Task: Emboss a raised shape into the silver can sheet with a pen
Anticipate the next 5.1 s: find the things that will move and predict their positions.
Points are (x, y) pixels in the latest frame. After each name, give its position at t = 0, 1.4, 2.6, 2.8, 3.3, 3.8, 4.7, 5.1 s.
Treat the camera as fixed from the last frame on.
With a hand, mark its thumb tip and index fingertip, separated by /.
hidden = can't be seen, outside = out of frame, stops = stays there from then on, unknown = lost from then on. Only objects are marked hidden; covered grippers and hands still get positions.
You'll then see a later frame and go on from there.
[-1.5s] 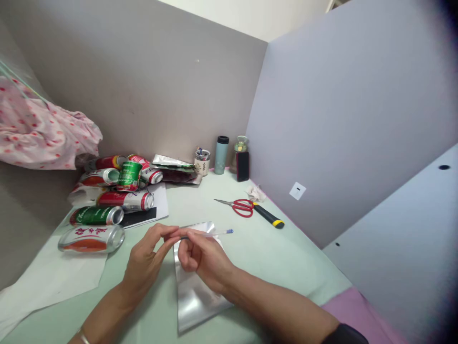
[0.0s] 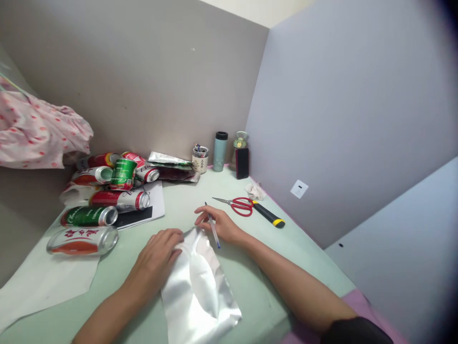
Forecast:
silver can sheet: (199, 285) (202, 233) (198, 237) (199, 239) stops
clear ballpoint pen with blue end: (213, 226) (239, 202) (233, 195) (208, 217) (203, 238) (202, 240) stops
left hand: (178, 248)/(184, 244) (174, 245)/(172, 216) (183, 271)/(187, 236) (184, 271)/(185, 230) (186, 275)/(187, 228) (185, 276)/(186, 228) unknown
right hand: (199, 225)/(195, 215) (223, 198)/(222, 192) (216, 182)/(205, 186) (200, 207)/(193, 215) (187, 252)/(182, 244) (184, 250)/(186, 248) (186, 249)/(188, 248) (186, 250)/(188, 252)

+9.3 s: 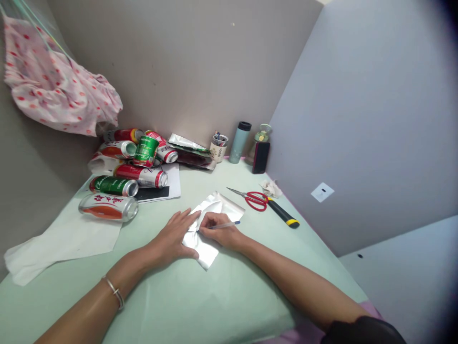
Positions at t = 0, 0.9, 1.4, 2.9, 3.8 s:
right hand: (202, 231)/(203, 232) (202, 233)/(204, 234) (201, 234)/(204, 235) (200, 244)/(203, 241) (203, 229)/(205, 229)

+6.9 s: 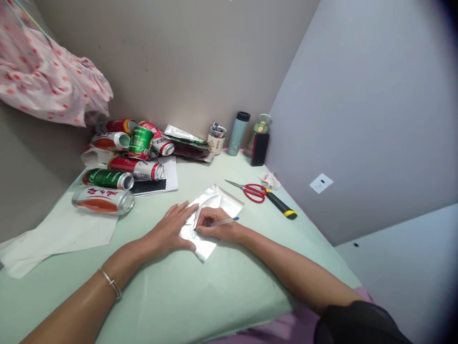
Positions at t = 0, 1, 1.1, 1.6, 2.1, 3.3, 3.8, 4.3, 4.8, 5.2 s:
right hand: (198, 230)/(202, 230) (198, 232)/(201, 232) (200, 225)/(202, 225) (201, 224)/(202, 225) (201, 226)/(202, 227) (200, 227)/(202, 229) (199, 230)/(201, 230) (198, 236)/(202, 235) (198, 240)/(202, 239) (202, 225)/(204, 226)

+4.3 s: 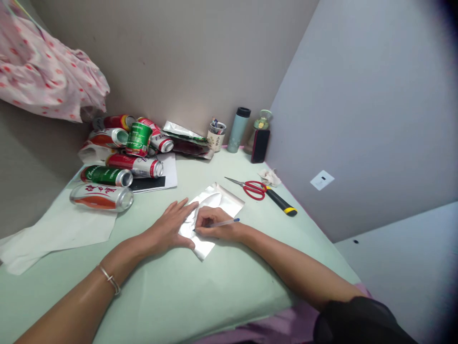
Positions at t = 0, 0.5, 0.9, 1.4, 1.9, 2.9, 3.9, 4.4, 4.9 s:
clear ballpoint pen with blue end: (217, 225) (217, 226) (220, 218) (218, 220) (217, 222) (217, 226) (226, 201) (223, 203) (223, 205)
right hand: (198, 233)/(201, 232) (198, 236)/(202, 235) (201, 222)/(203, 223) (202, 223)/(204, 223) (201, 225)/(203, 226) (198, 231)/(202, 232) (206, 205)/(210, 206) (204, 206)/(208, 207) (202, 209)/(204, 210)

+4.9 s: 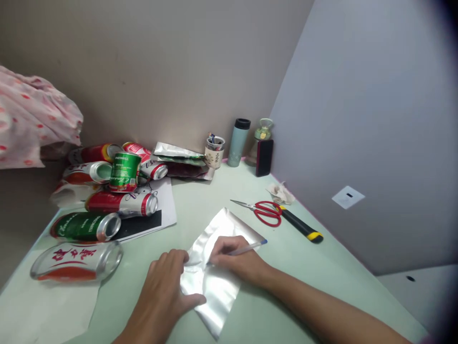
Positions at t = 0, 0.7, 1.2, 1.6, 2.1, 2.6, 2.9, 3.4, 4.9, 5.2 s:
clear ballpoint pen with blue end: (237, 252) (235, 271) (235, 276) (236, 277) (237, 275) (237, 277) (236, 271) (235, 277) stops
right hand: (210, 263)/(213, 262) (211, 274)/(212, 274) (210, 271)/(213, 275) (211, 267)/(214, 273) (211, 272)/(214, 274) (212, 266)/(215, 272) (211, 272)/(213, 273) (207, 271)/(211, 274) (206, 271)/(210, 273) (208, 266)/(210, 271)

